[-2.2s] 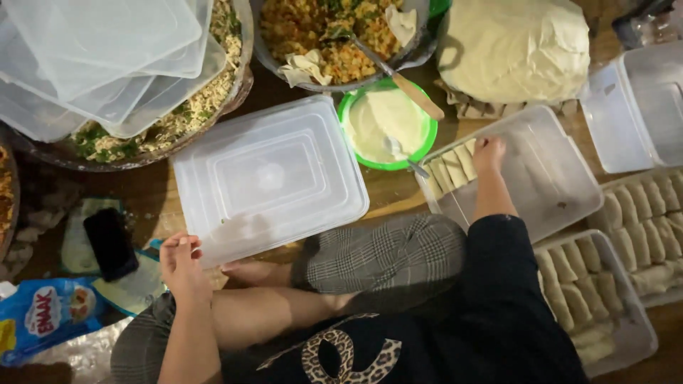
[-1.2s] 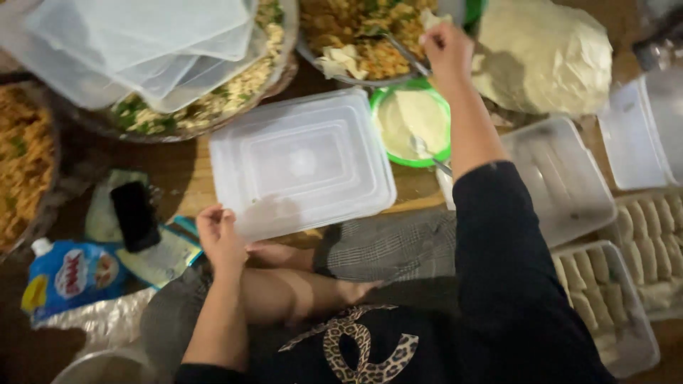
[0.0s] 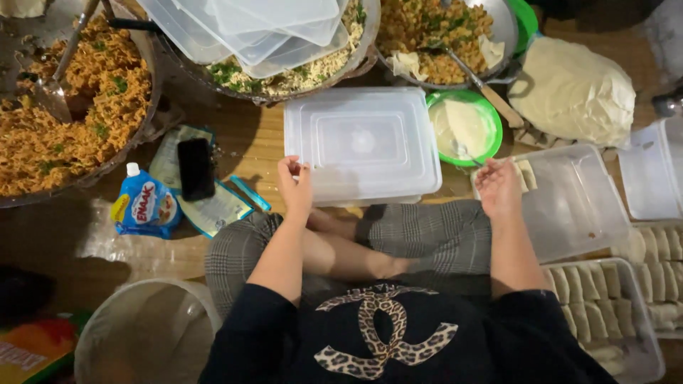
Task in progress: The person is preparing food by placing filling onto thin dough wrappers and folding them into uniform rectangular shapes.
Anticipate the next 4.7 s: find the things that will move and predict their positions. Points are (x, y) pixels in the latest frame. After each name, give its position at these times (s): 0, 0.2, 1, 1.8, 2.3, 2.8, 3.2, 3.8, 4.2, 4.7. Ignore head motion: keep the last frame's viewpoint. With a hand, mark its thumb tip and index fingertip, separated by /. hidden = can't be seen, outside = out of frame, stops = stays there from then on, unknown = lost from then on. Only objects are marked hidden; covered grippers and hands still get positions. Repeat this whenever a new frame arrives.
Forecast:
left hand: (305, 165)/(297, 160) (315, 169)/(310, 159) (598, 364)/(615, 341) (504, 274)/(489, 256) (264, 151)/(254, 149) (269, 152)/(264, 155) (275, 154)/(270, 156) stops
right hand: (510, 157)/(490, 160) (523, 150)/(499, 154) (504, 148)/(481, 155) (501, 151)/(477, 157) (501, 149)/(477, 157) (496, 151)/(471, 159) (492, 153)/(468, 161) (490, 153)/(467, 164) stops

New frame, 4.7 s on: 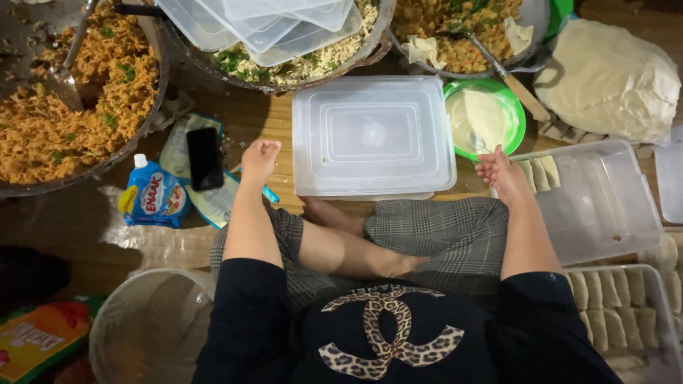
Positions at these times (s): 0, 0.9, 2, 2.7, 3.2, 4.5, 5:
round clear plastic tub: (157, 329) (157, 329) (157, 329) (157, 329) (157, 329) (157, 329) (122, 352)
blue Enaak condensed milk pouch: (155, 195) (155, 195) (155, 195) (161, 184) (187, 160) (208, 141) (208, 141)
left hand: (280, 146)/(277, 149) (280, 142)/(277, 144) (86, 102)/(21, 75) (140, 188)/(123, 191) (164, 150)/(156, 152) (105, 342)/(85, 344) (87, 352)/(56, 372)

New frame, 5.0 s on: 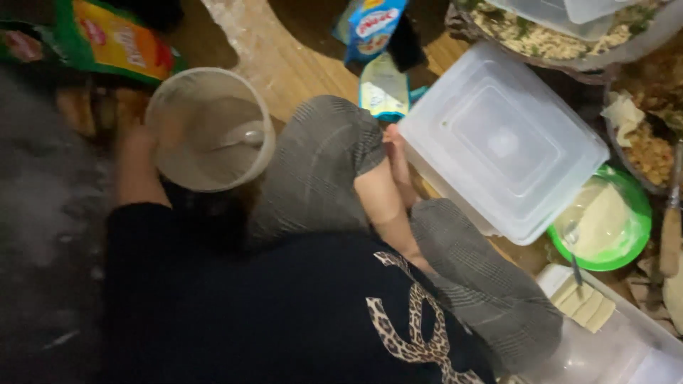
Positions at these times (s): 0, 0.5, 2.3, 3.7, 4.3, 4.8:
round clear plastic tub: (210, 130) (242, 61) (262, 43) stops
left hand: (159, 104)/(129, 97) (201, 79)/(205, 89) (196, 28)/(174, 12) (348, 100)/(355, 92) (303, 75)/(292, 86) (334, 84)/(335, 67)

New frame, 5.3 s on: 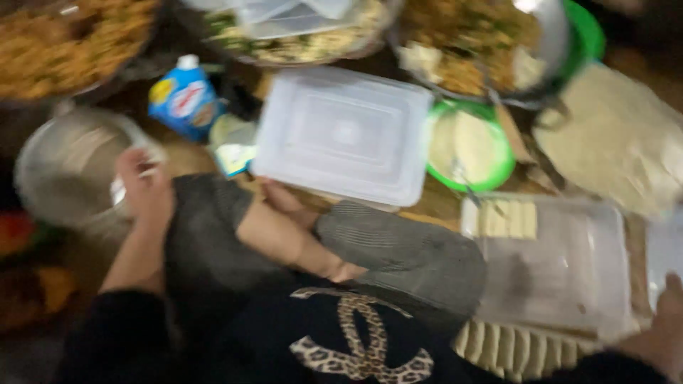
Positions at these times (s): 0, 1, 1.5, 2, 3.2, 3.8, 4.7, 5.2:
round clear plastic tub: (85, 171) (111, 168) (95, 164) (74, 163) (62, 170) (57, 168) (90, 161) (24, 173)
left hand: (160, 166)/(142, 151) (137, 183)/(90, 174) (119, 186)/(68, 178) (127, 188)/(101, 184) (114, 200)/(53, 191) (123, 205)/(87, 196) (157, 182)/(151, 174) (77, 205)/(56, 204)
right hand: (659, 260)/(668, 287) (415, 198)/(425, 186) (421, 193)/(433, 183) (426, 196)/(436, 186) (435, 197)/(439, 190) (436, 196)/(441, 189) (430, 189)/(429, 185) (439, 191)/(439, 188)

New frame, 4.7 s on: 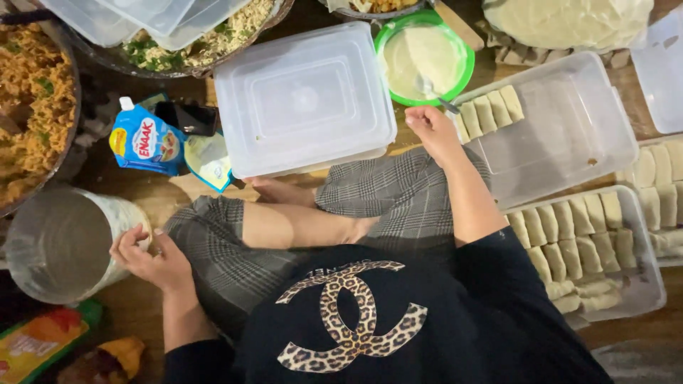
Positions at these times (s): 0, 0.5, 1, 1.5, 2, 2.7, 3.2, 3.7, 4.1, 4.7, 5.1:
clear rectangular box with lid: (305, 99) (305, 99) (305, 99) (305, 99) (305, 99) (305, 99) (305, 99) (305, 99) (304, 100) (302, 112) (300, 112)
round clear plastic tub: (75, 243) (26, 289) stops
green and yellow Del Monte sauce pouch: (43, 343) (43, 343) (32, 350) (91, 356) outside outside stops
left hand: (151, 233)/(141, 228) (90, 291)/(69, 299) outside outside outside (84, 288)/(99, 278) (77, 318)/(87, 307) (153, 139)/(131, 145) (232, 138)/(207, 139) (226, 139)/(223, 151) (222, 141)/(220, 149)
right hand: (409, 117)/(406, 114) (418, 117)/(416, 114) (415, 116)/(415, 113) (412, 119)/(412, 117) (414, 120)/(411, 119) (420, 113)/(416, 113) (423, 116)/(417, 115) (411, 113)/(412, 110) (391, 121)/(395, 117) (390, 147)/(390, 142) (388, 135)/(390, 144)

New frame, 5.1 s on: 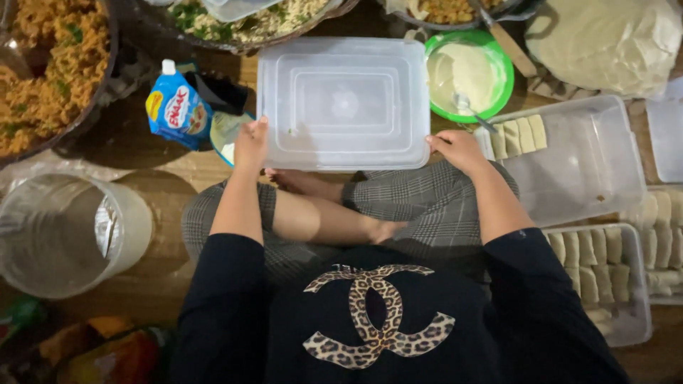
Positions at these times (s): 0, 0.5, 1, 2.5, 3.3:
left hand: (266, 119)/(259, 127) (295, 123)/(282, 110) (266, 116)/(245, 98) (237, 116)/(222, 107) (249, 117)/(222, 101)
right hand: (428, 140)/(427, 149) (398, 133)/(421, 93) (395, 143)/(405, 109) (409, 128)/(414, 121) (420, 124)/(427, 111)

